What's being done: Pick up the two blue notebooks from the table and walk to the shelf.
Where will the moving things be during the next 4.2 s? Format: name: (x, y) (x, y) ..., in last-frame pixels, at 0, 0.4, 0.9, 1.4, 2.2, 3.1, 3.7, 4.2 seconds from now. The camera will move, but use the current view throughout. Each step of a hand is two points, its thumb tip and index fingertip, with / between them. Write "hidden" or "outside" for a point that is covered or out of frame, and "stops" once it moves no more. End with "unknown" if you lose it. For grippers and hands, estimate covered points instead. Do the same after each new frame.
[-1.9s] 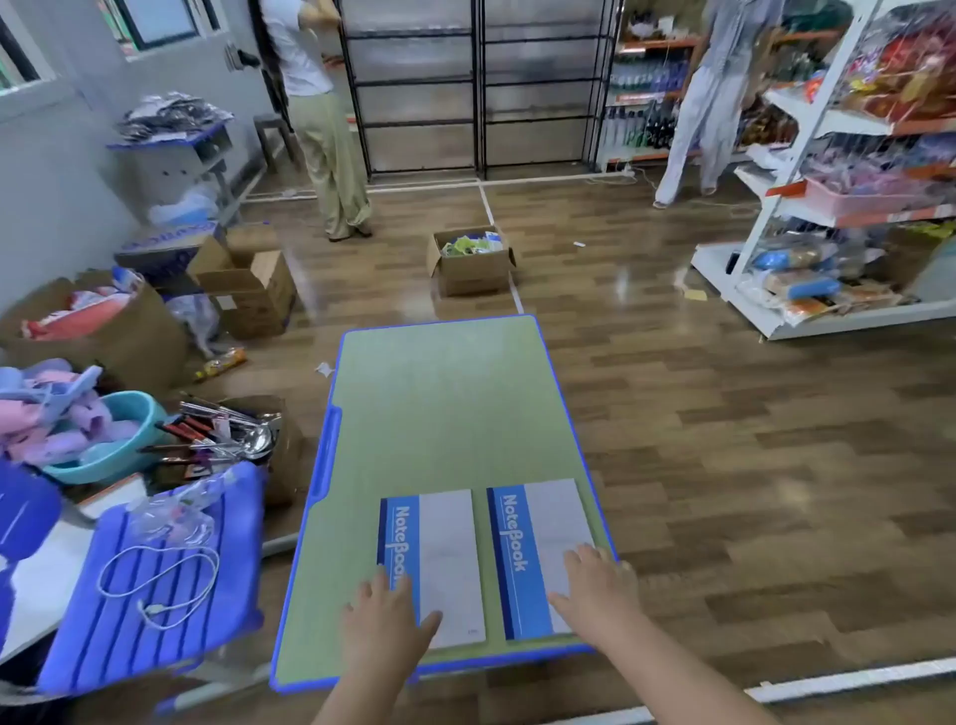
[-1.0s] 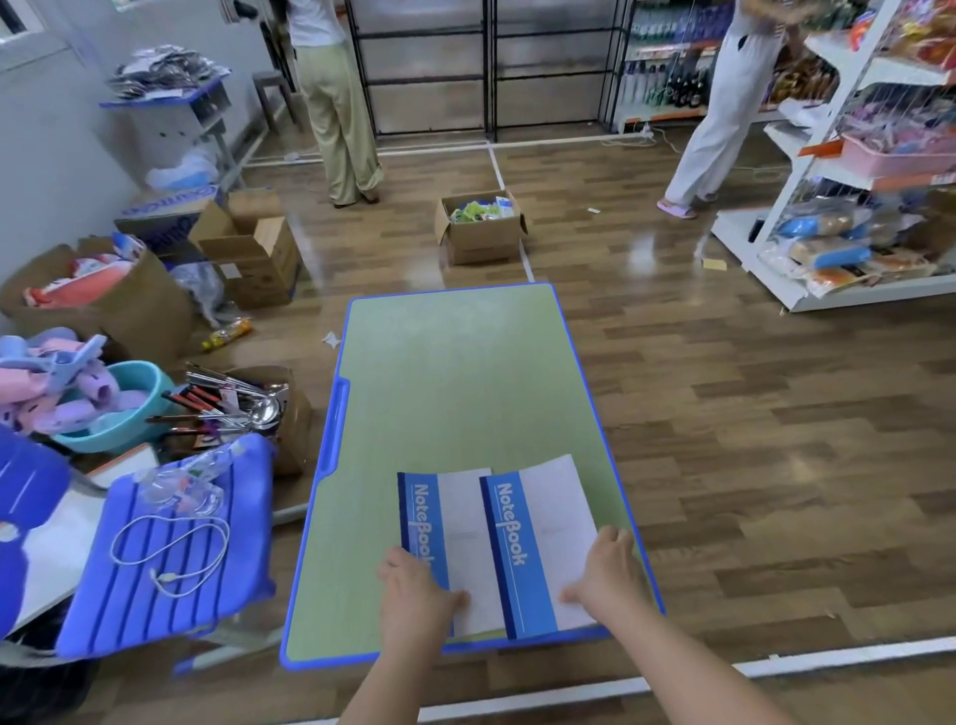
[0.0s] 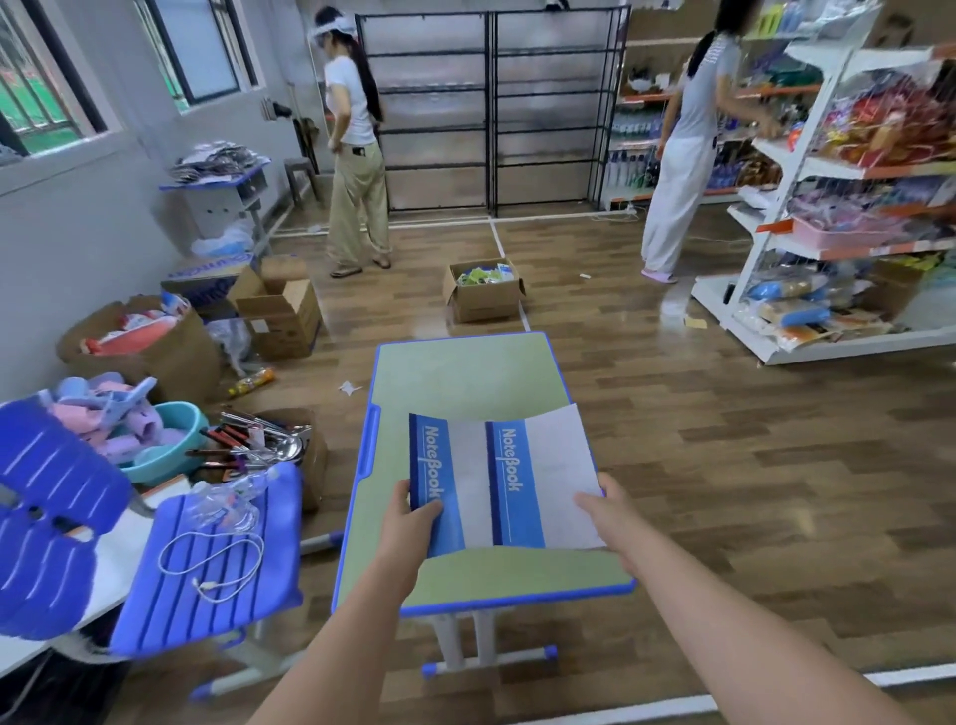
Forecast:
blue and white notebook: (457, 484) (438, 483) (362, 582) outside hidden hidden hidden hidden
blue and white notebook: (545, 480) (531, 463) (460, 500) outside hidden hidden hidden hidden
left hand: (438, 503)/(428, 485) (417, 506)/(407, 489) (346, 620)/(317, 612) outside unknown
right hand: (577, 500)/(575, 490) (571, 474)/(572, 445) (507, 489)/(491, 475) outside unknown

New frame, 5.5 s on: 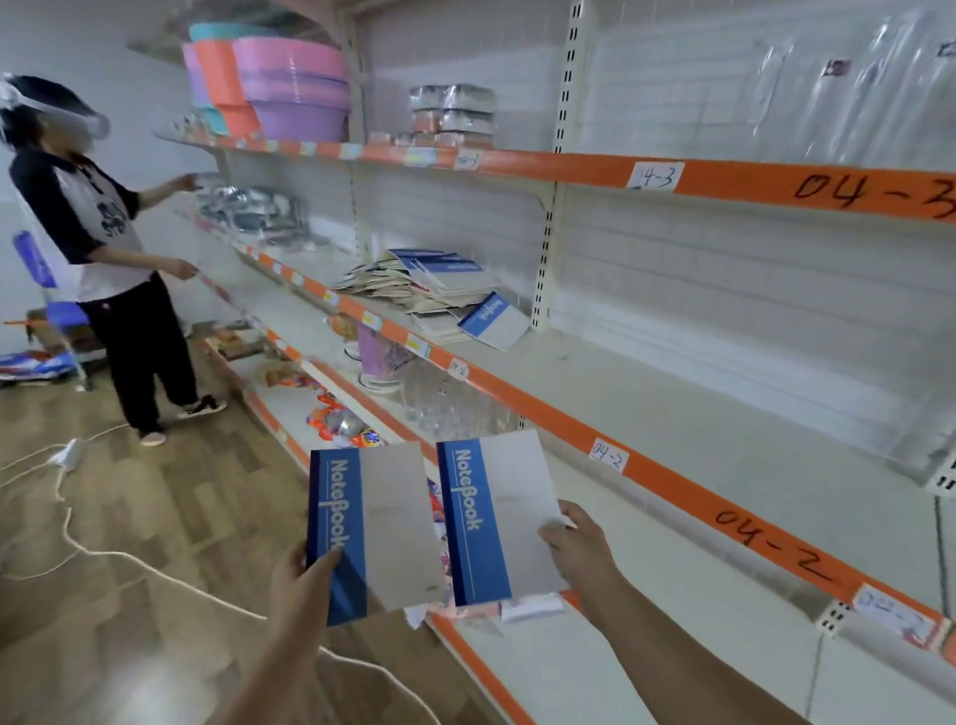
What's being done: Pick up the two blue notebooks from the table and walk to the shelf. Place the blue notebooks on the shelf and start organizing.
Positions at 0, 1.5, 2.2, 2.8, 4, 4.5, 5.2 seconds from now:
blue and white notebook: (373, 529) (524, 332) (556, 360) (537, 354) hidden hidden hidden
blue and white notebook: (502, 517) (604, 362) (600, 368) (568, 367) (560, 358) stops
left hand: (340, 544)/(328, 538) (501, 330)/(501, 328) (543, 353)/(535, 350) (528, 343)/(536, 343) (508, 322)/(515, 325) (450, 271)/(451, 275) (435, 262)/(425, 254)
right hand: (548, 531)/(541, 509) (611, 370)/(617, 357) (608, 370)/(615, 363) (580, 368)/(595, 356) (568, 348)/(572, 342) (506, 327)/(510, 326) (482, 321)/(498, 329)

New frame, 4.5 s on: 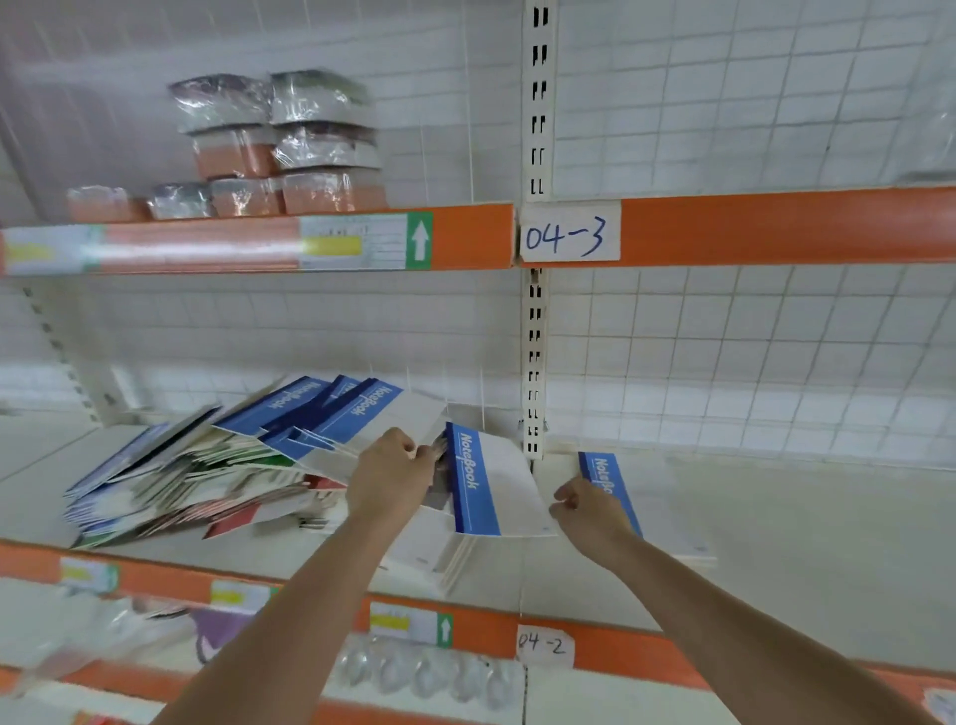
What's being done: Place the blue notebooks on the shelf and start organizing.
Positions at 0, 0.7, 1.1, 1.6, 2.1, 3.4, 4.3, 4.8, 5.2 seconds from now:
blue and white notebook: (493, 481) (493, 481) (483, 482) (489, 486) (498, 462) (644, 509) hidden hidden hidden
blue and white notebook: (370, 423) (370, 423) (374, 426) (380, 419) (377, 412) (577, 470) (630, 506) stops
left hand: (418, 444)/(412, 445) (350, 422)/(309, 407) (375, 435)/(309, 399) (347, 418)/(323, 394) (334, 424)/(327, 414) (531, 496)/(531, 490) (622, 511)/(591, 490) (506, 485)/(492, 448) (376, 440)/(367, 412)
right hand: (559, 501)/(554, 492) (500, 502)/(525, 500) (469, 513)/(552, 496) (506, 514)/(528, 519) (550, 488)/(556, 460) (688, 520)/(695, 502) (721, 513)/(713, 487) (574, 482)/(574, 442) (444, 452)/(454, 422)

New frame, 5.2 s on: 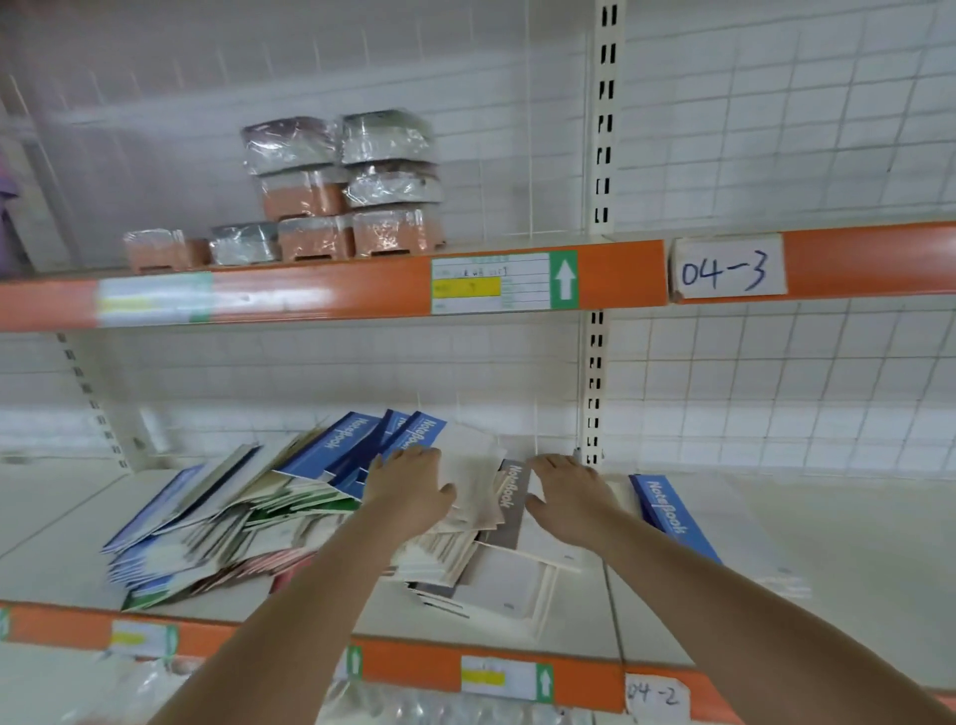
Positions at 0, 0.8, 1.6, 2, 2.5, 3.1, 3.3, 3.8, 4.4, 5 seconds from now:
blue and white notebook: (441, 466) (437, 459) (455, 457) (514, 454) (671, 498) (702, 523) (721, 529) hidden hidden hidden
blue and white notebook: hidden hidden (399, 452) (438, 468) (460, 449) (573, 515) (643, 517) (711, 522) (716, 530) (716, 530)
left hand: (452, 478)/(435, 449) (387, 451)/(376, 451) (447, 495)/(399, 459) (447, 472)/(406, 447) (432, 456)/(417, 447) (534, 510)/(533, 502) (600, 516)/(599, 512) (683, 522)/(670, 516) (660, 509)/(630, 487) (396, 458)/(366, 448)
right hand: (523, 488)/(525, 455) (419, 481)/(469, 465) (503, 461)/(503, 465) (562, 447)/(564, 447) (747, 495)/(733, 512) (776, 543)/(771, 533) (775, 546)/(779, 528) (827, 536)/(816, 518) (795, 524)/(791, 519) (536, 494)/(553, 488)

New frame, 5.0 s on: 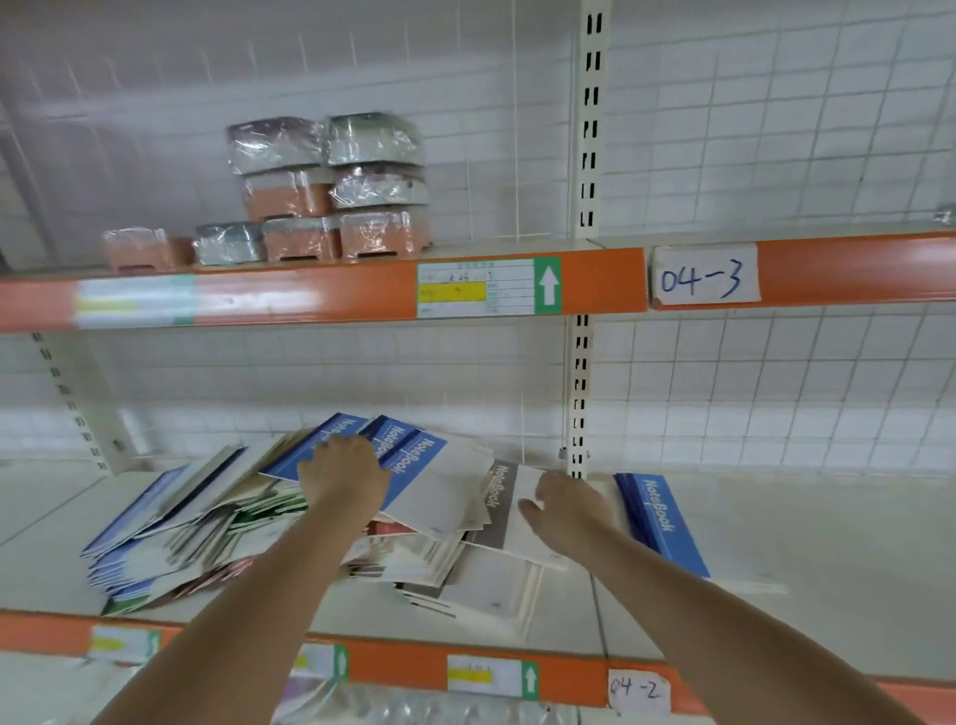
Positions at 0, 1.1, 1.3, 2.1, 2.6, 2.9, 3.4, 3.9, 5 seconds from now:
blue and white notebook: (430, 481) (442, 472) (455, 473) (675, 513) (685, 521) (693, 527) hidden hidden hidden
blue and white notebook: hidden (393, 448) (388, 459) (416, 463) (490, 484) (604, 507) (696, 520) stops
left hand: (383, 460)/(352, 450) (396, 462)/(352, 457) (400, 470)/(347, 441) (375, 463)/(338, 434) (453, 491)/(447, 494) (560, 516)/(555, 507) (660, 524)/(642, 517) (664, 525)/(631, 504) (360, 468)/(336, 465)
right hand: (522, 494)/(539, 488) (475, 503)/(482, 498) (494, 501)/(486, 490) (728, 537)/(716, 517) (738, 541)/(745, 521) (737, 531)/(743, 501) (795, 532)/(776, 506) (778, 535)/(761, 511) (424, 489)/(468, 496)

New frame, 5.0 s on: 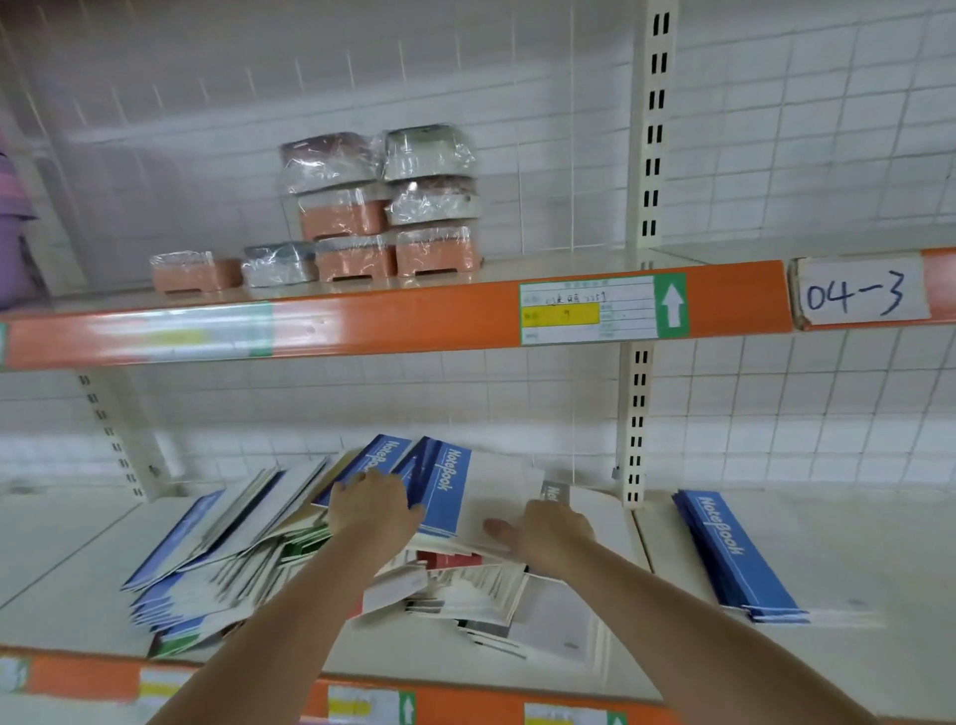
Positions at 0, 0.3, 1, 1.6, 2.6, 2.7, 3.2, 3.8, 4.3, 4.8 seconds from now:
blue and white notebook: (478, 496) (488, 492) (509, 487) (603, 503) (784, 533) (781, 545) (801, 551) hidden hidden hidden
blue and white notebook: hidden hidden hidden (500, 497) (605, 515) (629, 525) (739, 542) (784, 541) stops
left hand: (419, 497)/(391, 493) (405, 492)/(397, 484) (455, 497)/(412, 465) (498, 512)/(430, 486) (566, 534)/(559, 531) (586, 542)/(584, 521) (693, 558)/(690, 543) (733, 556)/(710, 552) (726, 542)/(682, 524) (433, 490)/(410, 478)
right hand: (486, 518)/(529, 523) (476, 520)/(533, 508) (561, 512)/(551, 512) (672, 507)/(671, 511) (856, 554)/(847, 548) (861, 570)/(856, 562) (856, 557)/(855, 527) (894, 552)/(879, 533) (848, 547)/(832, 529) (585, 520)/(595, 517)

